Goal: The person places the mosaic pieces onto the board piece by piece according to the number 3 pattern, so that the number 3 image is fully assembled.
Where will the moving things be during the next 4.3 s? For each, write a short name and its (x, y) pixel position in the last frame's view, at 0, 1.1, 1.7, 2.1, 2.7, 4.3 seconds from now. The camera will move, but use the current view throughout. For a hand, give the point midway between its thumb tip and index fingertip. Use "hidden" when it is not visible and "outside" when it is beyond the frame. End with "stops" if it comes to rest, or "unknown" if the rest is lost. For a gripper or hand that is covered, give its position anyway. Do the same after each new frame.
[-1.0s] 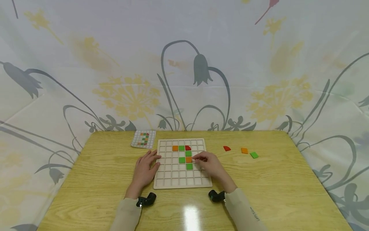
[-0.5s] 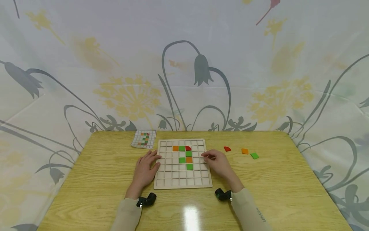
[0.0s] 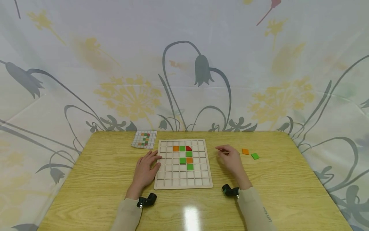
red quarter-circle tile: hidden (227, 149) (227, 151) (227, 151) (226, 153) (196, 167)
right hand: (218, 149) (227, 149) (227, 149) (226, 150) (225, 153) (199, 166)

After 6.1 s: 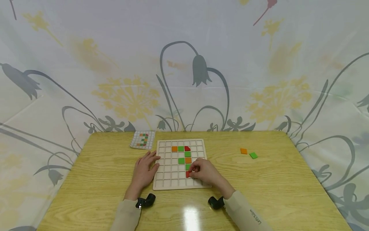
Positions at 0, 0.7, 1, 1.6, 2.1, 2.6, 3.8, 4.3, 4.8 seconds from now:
right hand: (191, 173) (193, 171) (196, 168) (209, 161) (230, 155) (252, 151) (255, 155) stops

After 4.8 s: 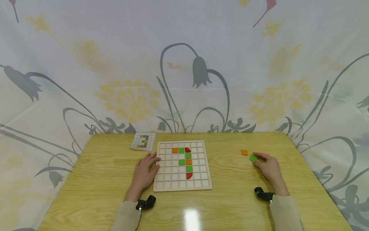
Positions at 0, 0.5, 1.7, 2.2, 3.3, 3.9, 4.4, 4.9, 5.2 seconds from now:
green square tile: (253, 158) (254, 160) (245, 158) (228, 159) (193, 169) (183, 174) stops
right hand: (254, 157) (252, 159) (244, 158) (227, 158) (191, 169) (184, 175) stops

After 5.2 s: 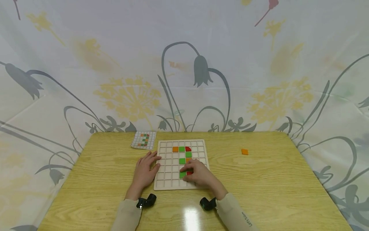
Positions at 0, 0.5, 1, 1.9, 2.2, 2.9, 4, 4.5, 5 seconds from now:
orange square tile: (244, 151) (244, 151) (244, 151) (244, 151) (244, 151) (245, 152) (243, 157) (241, 156) (233, 156)
right hand: (183, 175) (184, 175) (189, 171) (213, 160) (228, 155) (245, 150) (242, 156) (241, 155) (232, 155)

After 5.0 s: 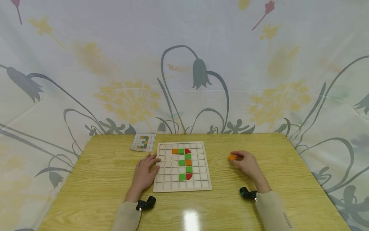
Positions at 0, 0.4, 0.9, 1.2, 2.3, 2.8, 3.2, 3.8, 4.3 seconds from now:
orange square tile: (232, 157) (221, 159) (205, 165) (195, 167) (175, 177) stops
right hand: (231, 157) (221, 160) (205, 165) (196, 167) (176, 177) stops

